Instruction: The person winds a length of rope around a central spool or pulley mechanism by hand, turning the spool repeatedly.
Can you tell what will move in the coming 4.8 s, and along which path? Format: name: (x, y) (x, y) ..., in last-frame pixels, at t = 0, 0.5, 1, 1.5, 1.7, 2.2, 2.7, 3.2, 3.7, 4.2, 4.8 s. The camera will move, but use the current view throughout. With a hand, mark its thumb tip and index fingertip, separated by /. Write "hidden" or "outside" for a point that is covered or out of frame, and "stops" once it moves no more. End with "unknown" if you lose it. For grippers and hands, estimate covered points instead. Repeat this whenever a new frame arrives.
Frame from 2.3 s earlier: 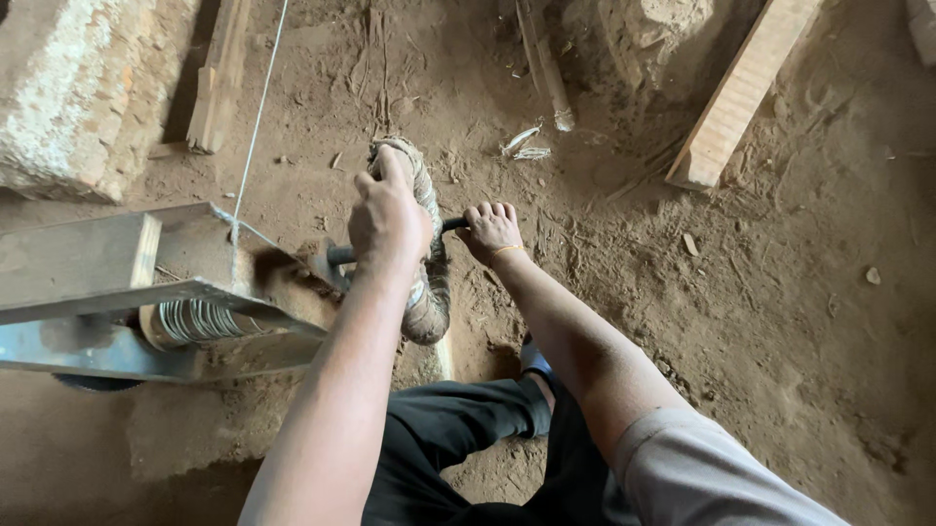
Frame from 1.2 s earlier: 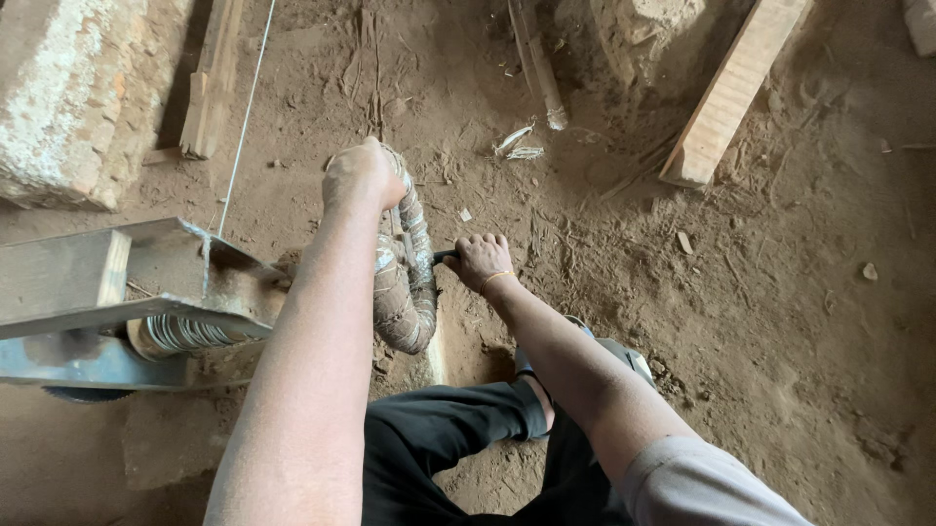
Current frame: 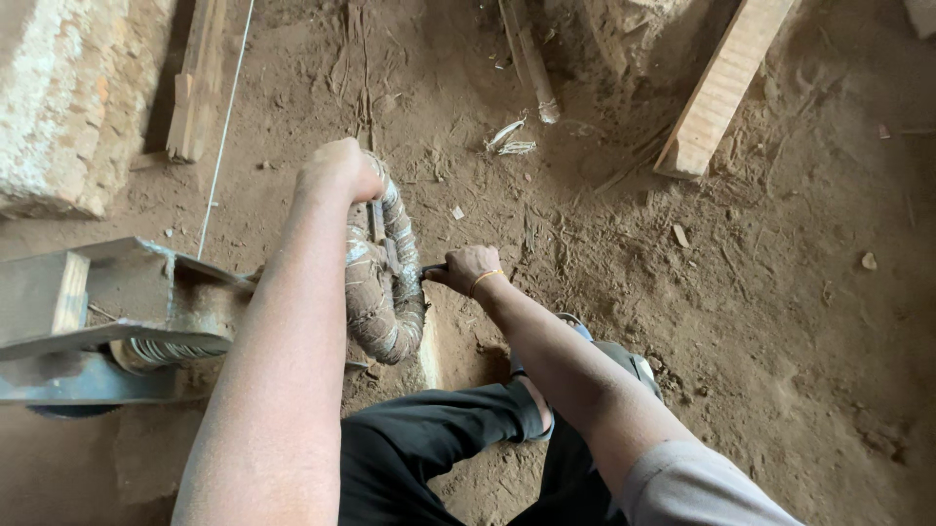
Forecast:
left hand: (368, 192)/(351, 172) (385, 217)/(334, 157) (371, 227)/(339, 172) (361, 212)/(334, 170) (363, 204)/(334, 165) (365, 202)/(334, 167) (365, 193)/(343, 169) (366, 195)/(342, 173) (385, 229)/(325, 182) (371, 236)/(325, 181) (375, 215)/(336, 177)
right hand: (426, 278)/(456, 276) (427, 270)/(455, 268) (425, 280)/(457, 277) (431, 288)/(462, 286) (433, 293)/(463, 290) (440, 306)/(466, 298) (442, 311)/(468, 305) (442, 311)/(473, 306) (438, 308)/(468, 305) (441, 315)/(467, 306) (443, 327)/(469, 321)

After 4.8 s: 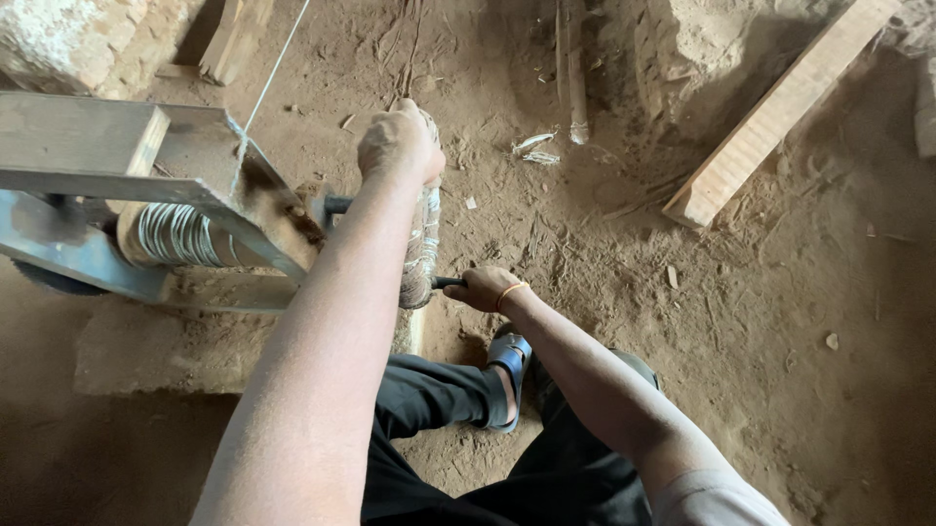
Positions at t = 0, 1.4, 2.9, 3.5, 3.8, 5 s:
left hand: (425, 162)/(398, 117) (423, 148)/(412, 140) (413, 161)/(400, 112) (424, 144)/(413, 125) (424, 144)/(416, 135) (422, 147)/(414, 141)
right hand: (445, 291)/(469, 293) (446, 313)/(468, 303) (450, 315)/(473, 310) (451, 316)/(476, 306) (452, 317)/(475, 304) (482, 267)/(476, 282)

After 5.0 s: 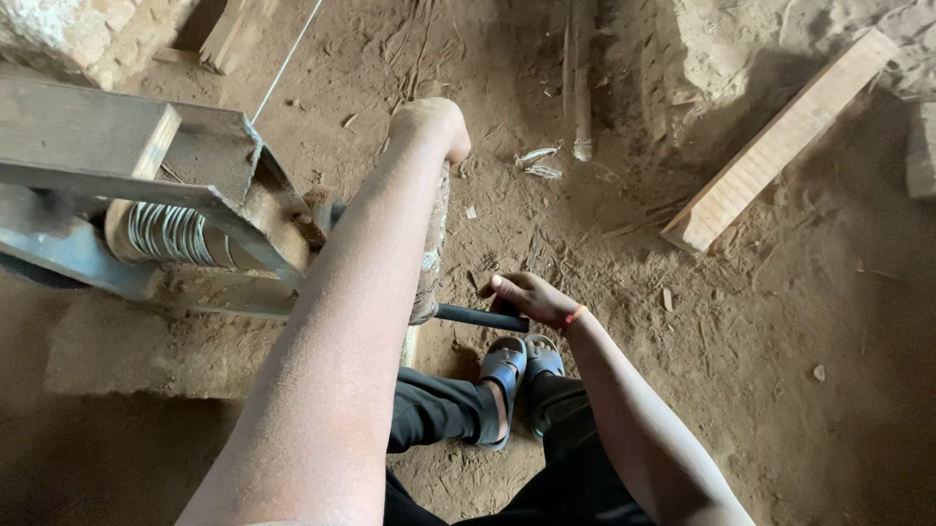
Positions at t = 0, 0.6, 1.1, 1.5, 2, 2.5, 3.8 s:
left hand: (441, 155)/(432, 148) (449, 159)/(440, 150) (447, 163)/(446, 148) (448, 166)/(446, 155) (451, 139)/(444, 138) (445, 201)/(407, 117) (442, 159)/(426, 119)
right hand: (494, 283)/(485, 296) (411, 337)/(413, 286) (399, 329)/(409, 286) (401, 328)/(411, 289) (397, 321)/(400, 287) (389, 315)/(385, 284) (404, 288)/(400, 268)

